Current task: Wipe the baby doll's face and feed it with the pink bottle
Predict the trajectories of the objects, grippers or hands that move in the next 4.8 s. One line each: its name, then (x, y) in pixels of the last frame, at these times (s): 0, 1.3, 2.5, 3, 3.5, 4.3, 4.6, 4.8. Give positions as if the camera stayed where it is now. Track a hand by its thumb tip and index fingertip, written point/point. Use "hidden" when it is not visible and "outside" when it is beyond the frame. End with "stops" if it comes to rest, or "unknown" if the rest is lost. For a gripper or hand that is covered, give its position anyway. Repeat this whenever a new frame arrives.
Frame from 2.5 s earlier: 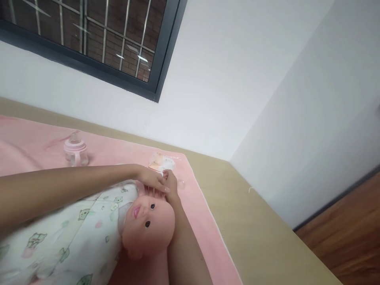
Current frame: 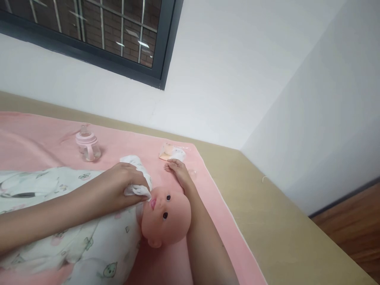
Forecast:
white tissue: (138, 192) (148, 196) hidden hidden (144, 186) (146, 198) (149, 192) (150, 187)
left hand: (146, 194)/(147, 201) (155, 201)/(152, 207) unknown

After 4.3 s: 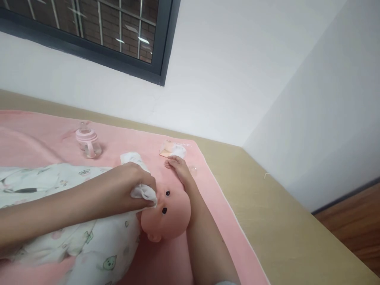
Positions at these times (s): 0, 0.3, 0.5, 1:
white tissue: (145, 194) (148, 188) (149, 183) (145, 162)
left hand: (153, 200)/(152, 204) (153, 194)/(154, 198) (155, 189)/(153, 193) (152, 169)/(155, 148)
right hand: (168, 160)/(168, 159) (169, 160)/(168, 159) (168, 160)/(168, 159) (166, 159)/(161, 161)

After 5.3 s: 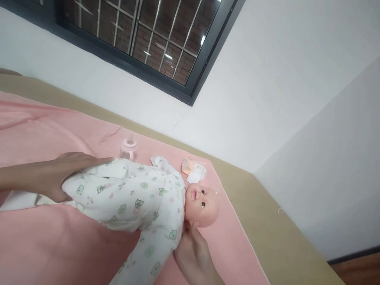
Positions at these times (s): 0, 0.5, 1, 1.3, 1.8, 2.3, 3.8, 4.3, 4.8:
pink baby bottle: (129, 150) (129, 150) (129, 150) (129, 150) (129, 150) (129, 150) hidden (147, 135) (182, 160)
clear plastic bottle cap: (215, 192) (215, 192) (215, 192) (215, 192) hidden hidden (212, 188) (220, 165) (218, 153)
right hand: (196, 222)/(180, 212) (193, 232)/(182, 220) (233, 226)/(219, 220) (213, 166)/(211, 170) (197, 189)/(198, 188) (194, 184)/(194, 185) (210, 197)/(210, 186) (216, 167)/(220, 159) (218, 161)/(228, 140)

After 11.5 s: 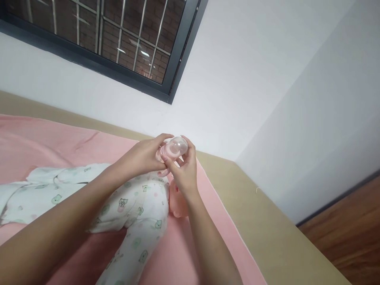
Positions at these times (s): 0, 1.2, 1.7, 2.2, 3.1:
pink baby bottle: (167, 155) (106, 149) (104, 148) (103, 148) hidden
clear plastic bottle cap: (179, 146) (107, 136) (103, 137) (99, 138) hidden
left hand: (170, 164)/(176, 143) (106, 149)/(104, 140) unknown

